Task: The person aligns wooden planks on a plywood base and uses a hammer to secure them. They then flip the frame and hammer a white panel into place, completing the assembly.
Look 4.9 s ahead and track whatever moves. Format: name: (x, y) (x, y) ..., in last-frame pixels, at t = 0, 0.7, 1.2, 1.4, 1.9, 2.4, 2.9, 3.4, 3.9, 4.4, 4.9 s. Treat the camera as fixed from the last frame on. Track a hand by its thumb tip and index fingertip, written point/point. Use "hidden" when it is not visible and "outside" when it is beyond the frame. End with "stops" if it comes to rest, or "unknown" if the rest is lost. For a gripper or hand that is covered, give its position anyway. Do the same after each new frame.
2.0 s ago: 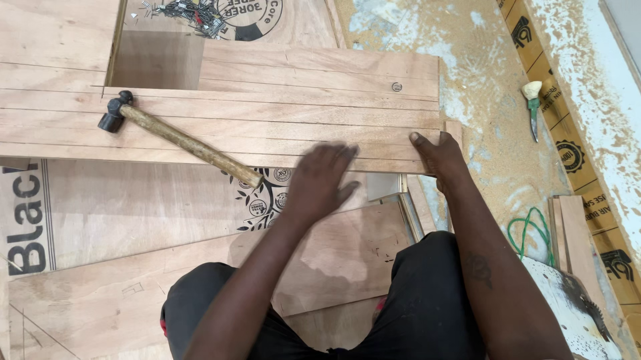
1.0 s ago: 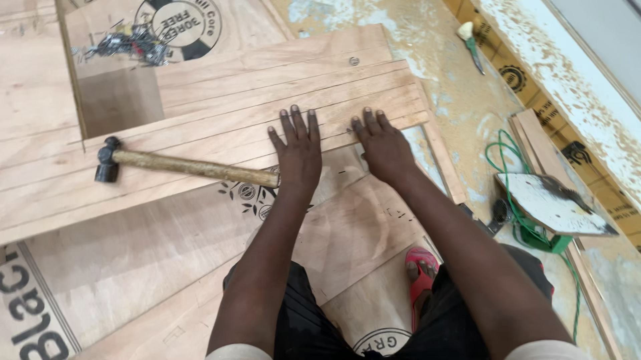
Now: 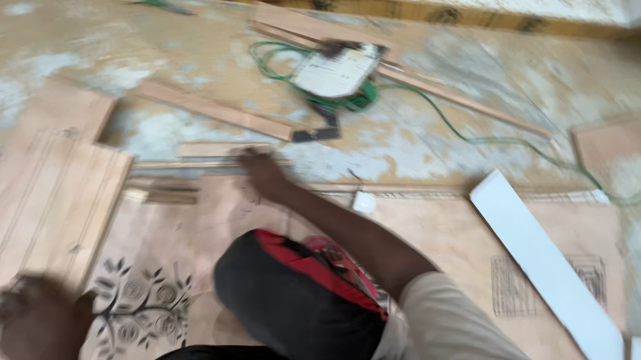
white and blue tape measure: (365, 202) (159, 277) outside outside outside outside outside outside hidden hidden hidden
left hand: (94, 291)/(16, 274) outside outside outside outside outside outside outside outside outside outside
right hand: (244, 179)/(237, 160) (171, 270)/(162, 244) outside outside outside outside outside outside outside outside outside

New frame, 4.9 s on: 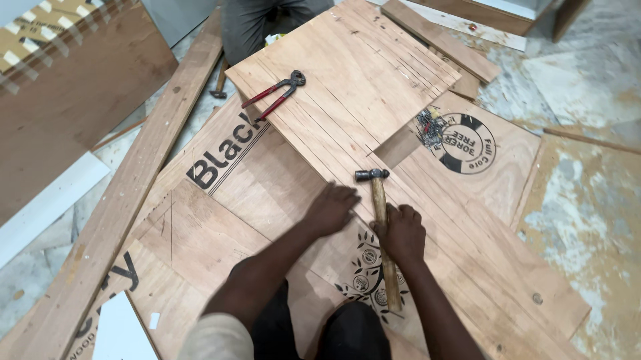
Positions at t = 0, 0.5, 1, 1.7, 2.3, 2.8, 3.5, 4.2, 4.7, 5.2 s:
red-handled pincers: (276, 94) (278, 90) (298, 82) (368, 30) (344, 19) (340, 17) (371, 39) (340, 29) (347, 30) (354, 30)
left hand: (352, 216)/(358, 198) (287, 114)/(265, 93) (309, 111)/(312, 112) (335, 113)/(332, 95) stops
right hand: (373, 224)/(389, 205) (387, 225)/(404, 203) (321, 145)/(338, 124) (390, 60)/(393, 60) (389, 42)/(390, 36) (377, 38)/(374, 35) (407, 51)/(403, 48) (373, 48)/(370, 43) unknown

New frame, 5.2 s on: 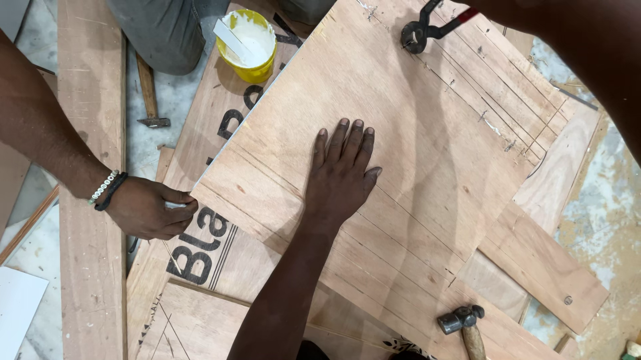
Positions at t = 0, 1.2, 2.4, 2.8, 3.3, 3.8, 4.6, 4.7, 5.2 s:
red-handled pincers: (446, 18) (524, 43) (540, 359) outside outside outside outside outside hidden
left hand: (379, 168)/(369, 130) (383, 163)/(372, 123) (405, 224)/(409, 194) outside outside outside outside outside outside
right hand: (471, 17)/(472, 2) (529, 64)/(553, 21) outside outside outside outside outside outside outside

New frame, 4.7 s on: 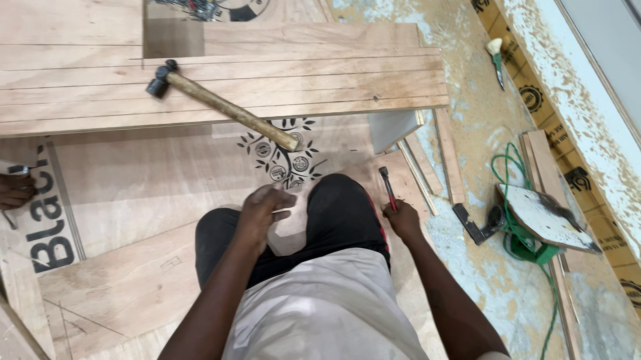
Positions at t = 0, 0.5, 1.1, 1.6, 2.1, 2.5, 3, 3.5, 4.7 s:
left hand: (280, 187)/(287, 194) (258, 162)/(265, 162) (237, 162)/(246, 161) (233, 161)/(242, 161) (169, 122)/(183, 126) (167, 121)/(163, 135) (166, 129)/(166, 138) (162, 142)/(172, 141) (171, 141)/(177, 139)
right hand: (383, 207)/(388, 213) (369, 167)/(371, 165) (278, 155)/(284, 127) (262, 150)/(257, 113) (258, 146)/(260, 118) (258, 148)/(266, 128) (255, 147)/(263, 125) stops

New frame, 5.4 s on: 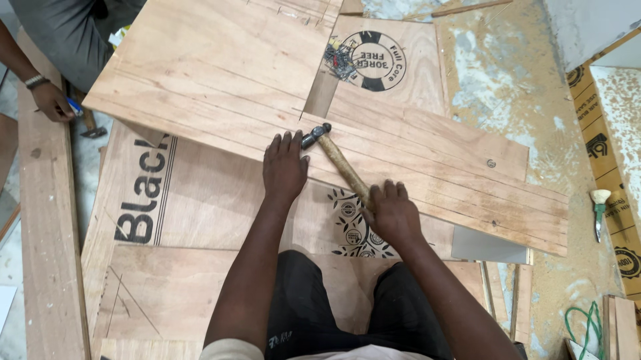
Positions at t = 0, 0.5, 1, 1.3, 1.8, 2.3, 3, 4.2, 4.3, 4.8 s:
left hand: (307, 159)/(297, 132) (303, 152)/(297, 144) (303, 143)/(297, 143) (298, 143)/(296, 144) (302, 153)/(293, 145) (307, 163)/(294, 147) (304, 158)/(293, 147) (309, 184)/(292, 138) (307, 187)/(292, 132) (291, 162)/(293, 132)

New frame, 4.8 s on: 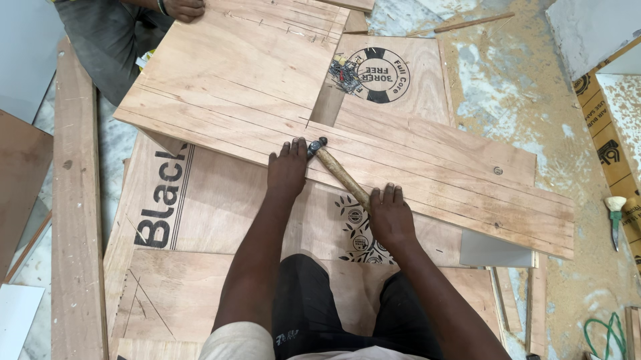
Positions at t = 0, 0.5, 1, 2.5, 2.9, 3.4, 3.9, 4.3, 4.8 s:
ball-peen hammer with wooden handle: (347, 181) (347, 181) (347, 181) (356, 274) (353, 278) stops
left hand: (299, 166)/(301, 137) (300, 167)/(305, 136) (299, 169)/(307, 135) (292, 169)/(299, 145) (290, 171)/(295, 148) (291, 175)/(294, 149) (292, 172)/(294, 144) (319, 186)/(312, 184) (323, 173)/(320, 171)
right hand: (376, 209)/(378, 189) (375, 215)/(377, 189) (371, 216)/(375, 189) (363, 277)/(364, 274) (422, 204)/(409, 205) (410, 203)/(405, 207) (411, 203)/(404, 207) (412, 208)/(408, 211) (424, 210)/(415, 209)

